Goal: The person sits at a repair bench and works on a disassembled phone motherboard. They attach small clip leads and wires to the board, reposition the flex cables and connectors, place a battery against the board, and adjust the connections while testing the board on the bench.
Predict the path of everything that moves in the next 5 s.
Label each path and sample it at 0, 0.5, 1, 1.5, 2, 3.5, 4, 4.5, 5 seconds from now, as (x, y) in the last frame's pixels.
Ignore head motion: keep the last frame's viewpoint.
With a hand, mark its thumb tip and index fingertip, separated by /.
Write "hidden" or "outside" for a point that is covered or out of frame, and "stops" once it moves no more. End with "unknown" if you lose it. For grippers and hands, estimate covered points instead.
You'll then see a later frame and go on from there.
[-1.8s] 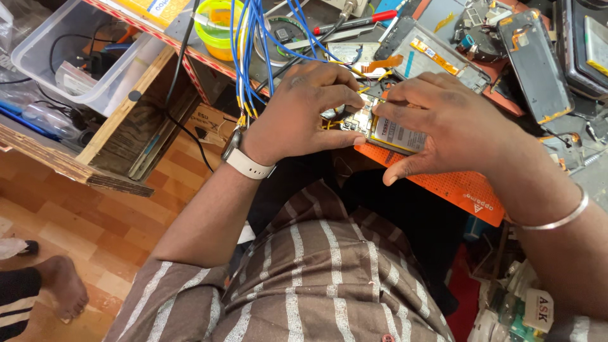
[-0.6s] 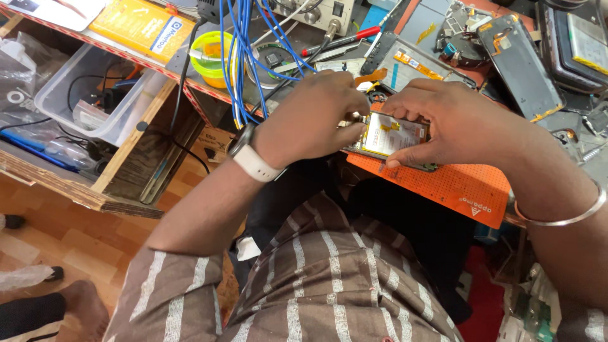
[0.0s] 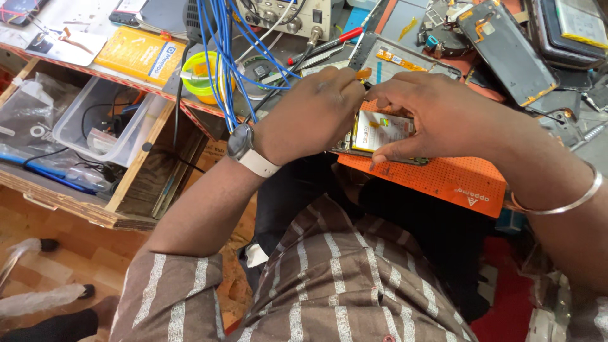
white phone battery with yellow edges: (382, 132) (399, 109) (426, 113) (428, 119) (412, 107) (399, 90) (398, 91) (390, 97) (386, 100)
blue test lead with red and black alligator clips: hidden hidden hidden hidden hidden (260, 157) (266, 143) (311, 168) (316, 123)
small piece of yellow tape: hidden hidden (393, 92) (332, 37) (349, 40) hidden hidden hidden hidden
left hand: (353, 112)/(353, 101) (358, 97)/(355, 76) (382, 102)/(381, 89) (325, 53)/(325, 46) (359, 96)/(354, 63) (231, 171)/(225, 169) (275, 143)/(258, 152) (285, 158)/(294, 155) (295, 117)/(294, 107)
right hand: (382, 161)/(373, 100) (413, 144)/(383, 89) (454, 118)/(398, 97) (470, 115)/(407, 121) (444, 119)/(395, 102) (399, 119)/(395, 72) (393, 121)/(397, 73) (380, 125)/(387, 79) (373, 127)/(381, 82)

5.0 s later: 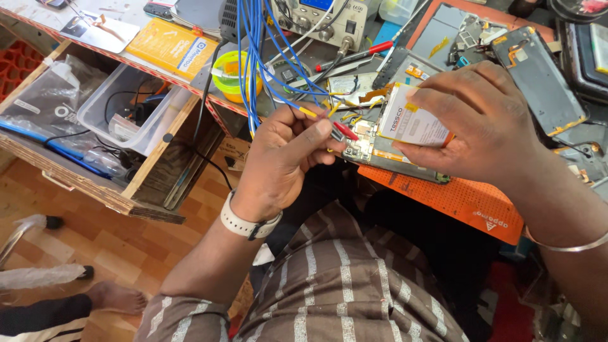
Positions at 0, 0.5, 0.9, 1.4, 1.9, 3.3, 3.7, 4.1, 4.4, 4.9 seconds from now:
white phone battery with yellow edges: (416, 117) (415, 120) (414, 121) (413, 121) (413, 123) (410, 127) (409, 126) (408, 127) (405, 129) (408, 122)
blue test lead with red and black alligator clips: (341, 132) (347, 112) (344, 115) (334, 118) (335, 112) (342, 115) (341, 114) (344, 114) (346, 115) (345, 126)
left hand: (323, 124)/(322, 115) (333, 120)/(324, 111) (338, 125)/(325, 110) (347, 135)/(328, 107) (344, 129)/(326, 104) (351, 134)/(334, 103) (351, 130)/(335, 102) (352, 128)/(339, 105) (354, 130)/(340, 105) (318, 134)/(291, 138)
right hand: (399, 143)/(414, 99) (398, 144)/(412, 101) (395, 146)/(412, 104) (396, 146)/(410, 105) (393, 149)/(408, 106) (391, 153)/(406, 108) (392, 152)/(406, 107) (391, 153)/(405, 109) (390, 153)/(403, 111) (395, 143)/(406, 103)

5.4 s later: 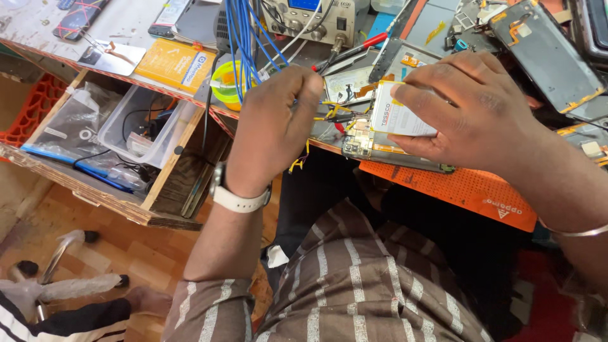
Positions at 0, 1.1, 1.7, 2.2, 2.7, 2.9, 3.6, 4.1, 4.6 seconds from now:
white phone battery with yellow edges: (406, 111) (431, 109) (397, 110) (403, 97) (394, 116) (397, 113) (403, 109) stops
blue test lead with red and black alligator clips: (340, 123) (359, 150) (346, 105) (345, 119) (346, 134) (349, 130) (350, 110) (356, 105) (357, 108)
left hand: (324, 99)/(314, 87) (340, 142)/(344, 117) (343, 106)/(345, 96) (345, 132)/(315, 71) (353, 122)/(337, 118) (355, 120)/(346, 115) (353, 111)/(342, 96) (355, 105)/(351, 90) (353, 105)/(355, 93)
right hand: (392, 136)/(398, 93) (398, 110)/(439, 104) (389, 133)/(389, 77) (396, 122)/(400, 62) (391, 134)/(384, 85) (393, 134)/(387, 84) (395, 138)/(393, 76) stops

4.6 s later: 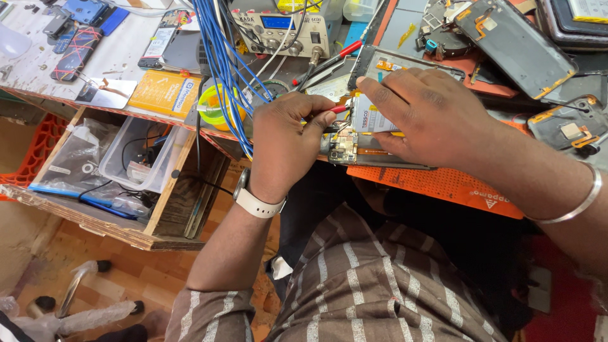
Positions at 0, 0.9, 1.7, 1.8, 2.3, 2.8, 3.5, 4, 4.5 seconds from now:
white phone battery with yellow edges: (378, 112) (378, 112) (378, 112) (379, 112) (376, 114) (381, 126) (386, 117) (388, 115) (384, 133)
blue test lead with red and black alligator clips: (335, 117) (338, 116) (340, 116) (338, 115) (333, 123) (341, 131) (336, 130) (345, 117) (341, 137)
left hand: (331, 115)/(332, 103) (333, 114)/(333, 106) (339, 115)/(335, 107) (343, 121)/(328, 99) (355, 136)/(335, 96) (353, 140)/(346, 106) (344, 141)/(316, 102) (336, 161)/(323, 155) (351, 164)/(358, 151)
right hand: (381, 144)/(364, 82) (381, 141)/(363, 84) (381, 141)/(363, 84) (381, 142)/(363, 82) (378, 136)/(372, 92) (386, 134)/(383, 120) (387, 117)/(383, 101) (399, 99)/(385, 97) (381, 169)/(357, 107)

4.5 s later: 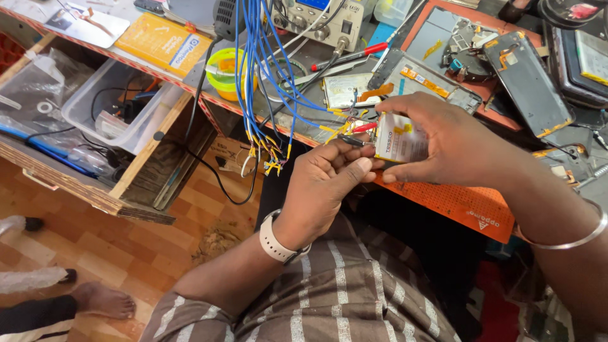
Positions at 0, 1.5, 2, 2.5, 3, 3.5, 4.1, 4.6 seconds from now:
white phone battery with yellow edges: (403, 139) (408, 135) (418, 113) (420, 113) (416, 116) (417, 114) (404, 155) (393, 157)
blue test lead with red and black alligator clips: (357, 134) (362, 142) (369, 132) (369, 131) (364, 134) (369, 133) (351, 151) (349, 151)
left hand: (363, 163)/(370, 152) (370, 114)/(362, 112) (367, 107)/(360, 101) (371, 102)/(366, 95) (374, 102)/(371, 91) (374, 103)/(382, 70) (369, 118)/(378, 91) (362, 118)/(369, 98)
right hand: (391, 174)/(382, 107) (417, 126)/(404, 110) (429, 91)/(428, 73) (433, 87)/(431, 70) (431, 93)/(430, 76) (430, 92)/(430, 77) (423, 137)/(411, 125) (402, 186)/(399, 145)

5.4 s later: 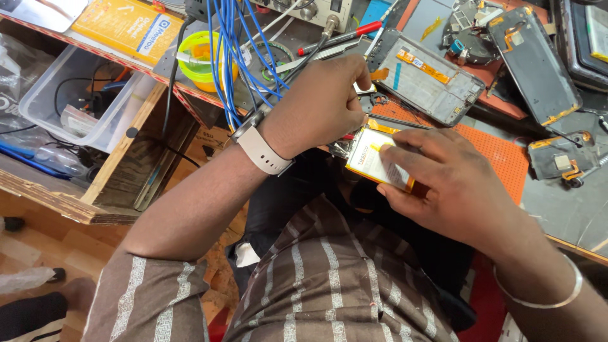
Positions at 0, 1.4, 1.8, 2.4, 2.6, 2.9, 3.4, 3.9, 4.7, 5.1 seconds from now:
white phone battery with yellow edges: (381, 159) (385, 159) (385, 159) (380, 157) (384, 158) (386, 155) stops
left hand: (357, 111)/(361, 88) (361, 119)/(358, 83) (361, 119)/(359, 84) (358, 120)/(344, 105) (360, 120)/(344, 107) (361, 122)/(344, 110) (362, 123)/(349, 104) (360, 123)/(345, 105) stops
right hand: (385, 190)/(386, 153) (389, 191)/(392, 157) (390, 192)/(392, 158) (393, 189)/(395, 157) (392, 187)/(393, 154) (396, 187)/(395, 153) (400, 184)/(397, 152) (400, 182)/(398, 148) (395, 185)/(401, 146) (397, 186)/(402, 147)

